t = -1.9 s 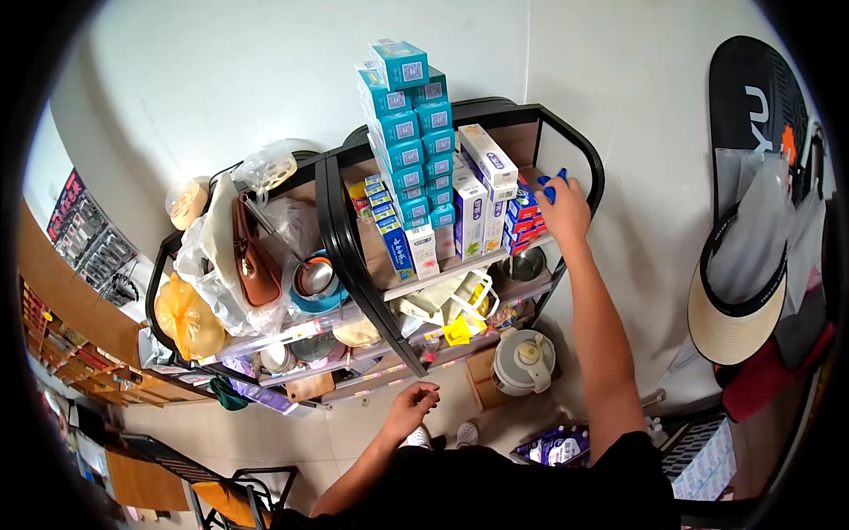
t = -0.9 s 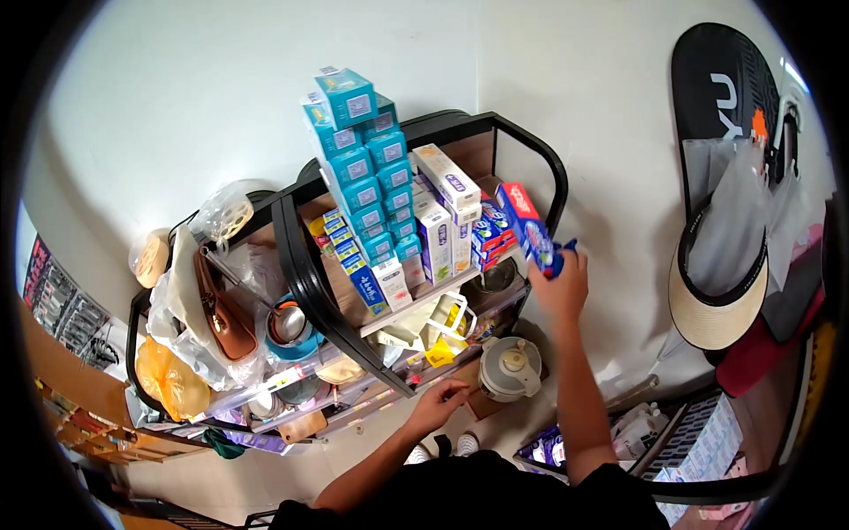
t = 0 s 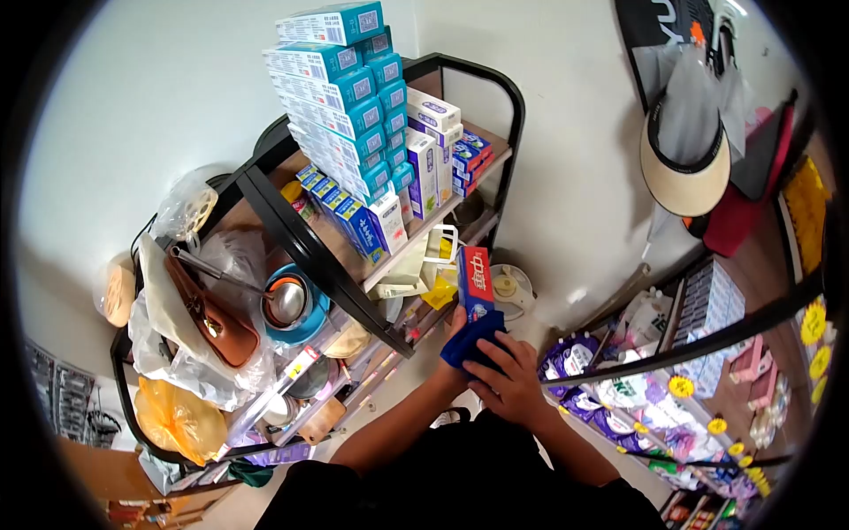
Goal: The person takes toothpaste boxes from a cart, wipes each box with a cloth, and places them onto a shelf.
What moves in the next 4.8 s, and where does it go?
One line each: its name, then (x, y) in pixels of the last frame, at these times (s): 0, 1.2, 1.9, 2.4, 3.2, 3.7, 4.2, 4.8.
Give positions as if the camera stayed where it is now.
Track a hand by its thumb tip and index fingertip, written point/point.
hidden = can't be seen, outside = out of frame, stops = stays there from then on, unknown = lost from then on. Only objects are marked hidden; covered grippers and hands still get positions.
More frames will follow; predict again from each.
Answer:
blue cloth: (474, 342) (567, 496) outside outside outside hidden hidden hidden
red and blue toothpaste box: (476, 286) (591, 446) outside outside outside hidden hidden hidden
left hand: (457, 310)/(485, 307) (562, 450)/(578, 465) outside outside outside unknown
right hand: (476, 382)/(471, 364) (552, 516)/(564, 506) outside outside unknown

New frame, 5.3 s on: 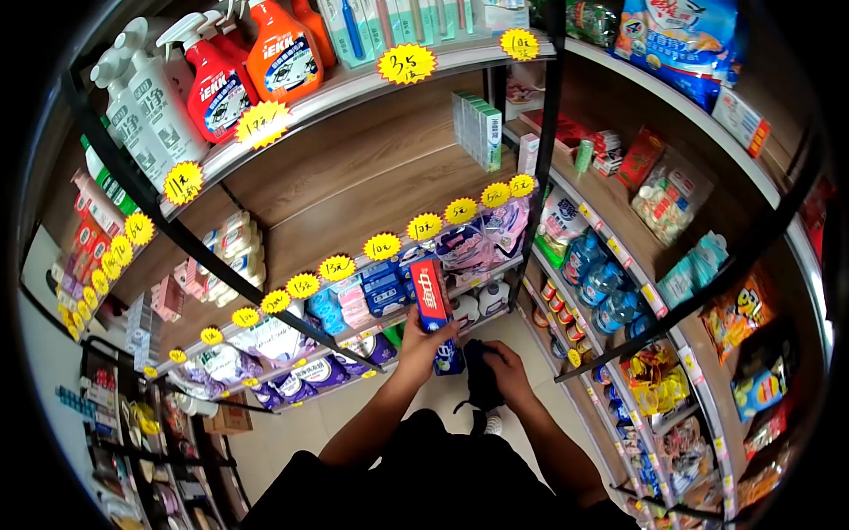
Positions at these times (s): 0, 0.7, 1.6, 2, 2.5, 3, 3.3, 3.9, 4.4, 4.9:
blue cloth: (482, 378) (477, 303) (497, 284) (495, 280) (486, 281) (482, 283) (478, 285) (466, 283) (435, 289) (376, 339)
red and blue toothpaste box: (435, 313) (451, 228) (397, 156) (378, 158) (384, 161) (382, 159) (380, 156) (375, 148) stops
left hand: (457, 328)/(441, 303) (453, 242)/(437, 214) (401, 166)/(388, 150) (377, 160)/(366, 152) (373, 152)/(370, 149) (371, 154)/(366, 150) (374, 156)/(361, 152) (403, 261)/(387, 252) (415, 323)/(400, 315) (355, 403)/(355, 396)
right hand: (482, 356)/(478, 348) (467, 272)/(467, 259) (477, 264)/(474, 262) (476, 263)/(473, 262) (467, 265)/(464, 263) (463, 267)/(461, 266) (458, 271)/(454, 269) (451, 264)/(444, 258) (414, 270)/(408, 240) (355, 317)/(352, 280)

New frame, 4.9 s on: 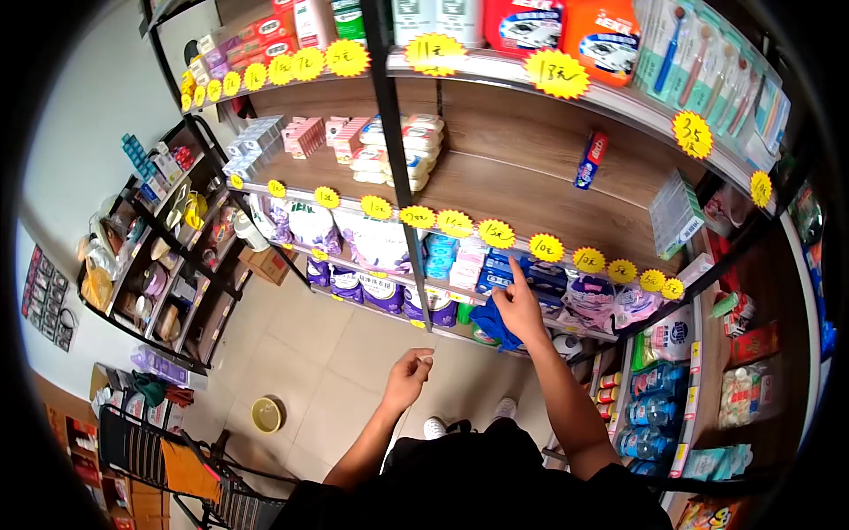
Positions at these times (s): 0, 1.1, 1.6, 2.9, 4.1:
blue cloth: (496, 325) (329, 397) (328, 403) (321, 416) (418, 393)
left hand: (430, 360)/(433, 354) (314, 400)/(323, 405) (314, 405)/(326, 418) (313, 415)/(325, 422) (397, 372)/(404, 366)
right hand: (496, 293)/(516, 260) (307, 374)/(299, 344) (304, 381)/(296, 354) (296, 396)/(284, 363) (402, 364)/(402, 348)

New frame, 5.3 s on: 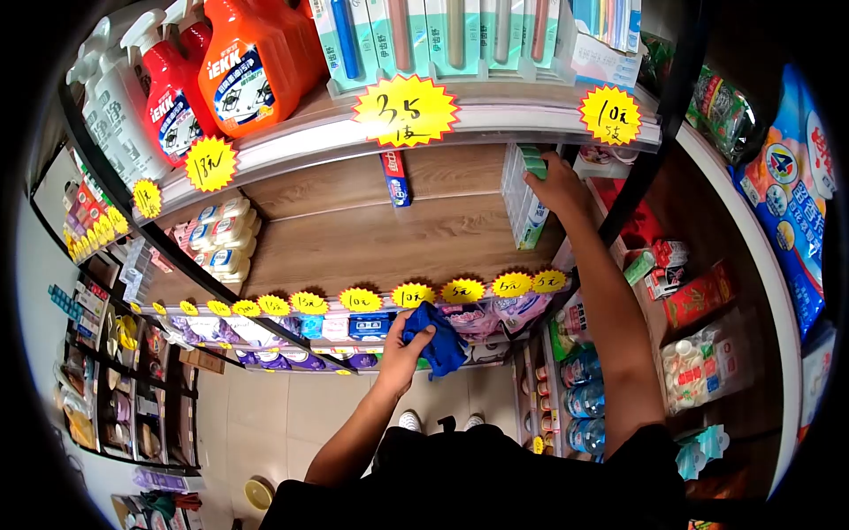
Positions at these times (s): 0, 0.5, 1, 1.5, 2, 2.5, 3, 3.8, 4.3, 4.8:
blue cloth: (436, 338) (443, 309) (438, 303) (446, 237) (440, 219) (437, 227) (430, 212) stops
small stack of green and white toothpaste boxes: (527, 167) (522, 169) (495, 190) (490, 180) (495, 182) (499, 181) (499, 181) (499, 181) (499, 181) (497, 193)
left hand: (430, 329)/(424, 312) (443, 300)/(439, 285) (441, 300)/(437, 285) (451, 234)/(446, 224) (441, 211)/(431, 203) (431, 215)/(412, 202) (444, 279)/(444, 265) (437, 292)/(436, 276) (472, 226)/(466, 206) (476, 169)/(482, 172)
right hand: (527, 174)/(546, 156) (523, 180)/(550, 163) (492, 168)/(510, 142) (479, 128)/(492, 108) (483, 127)/(494, 113) (537, 136)/(546, 126) (526, 258)/(529, 255) (527, 290)/(531, 282) (521, 227)/(530, 215) (560, 149)/(546, 155)

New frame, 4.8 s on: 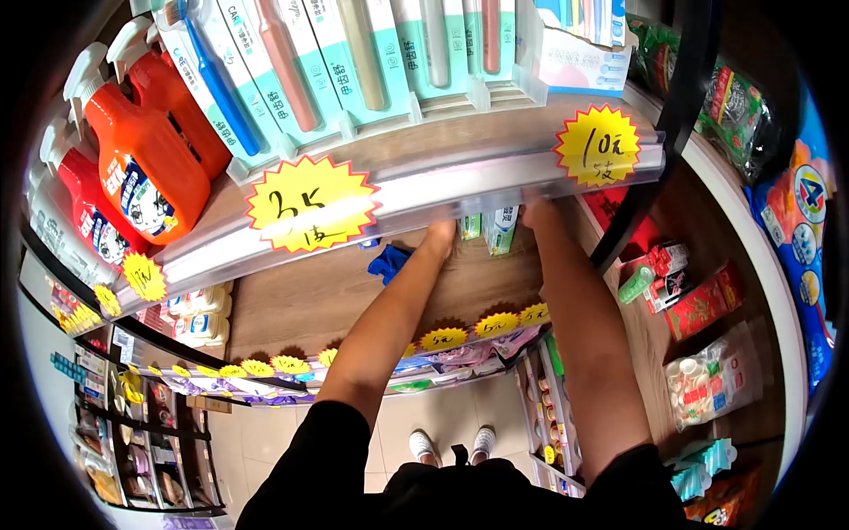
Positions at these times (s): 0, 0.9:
tall stack of green and white toothpaste boxes: (500, 228) (478, 235)
right hand: (536, 162)/(521, 168) (503, 153)/(499, 163)

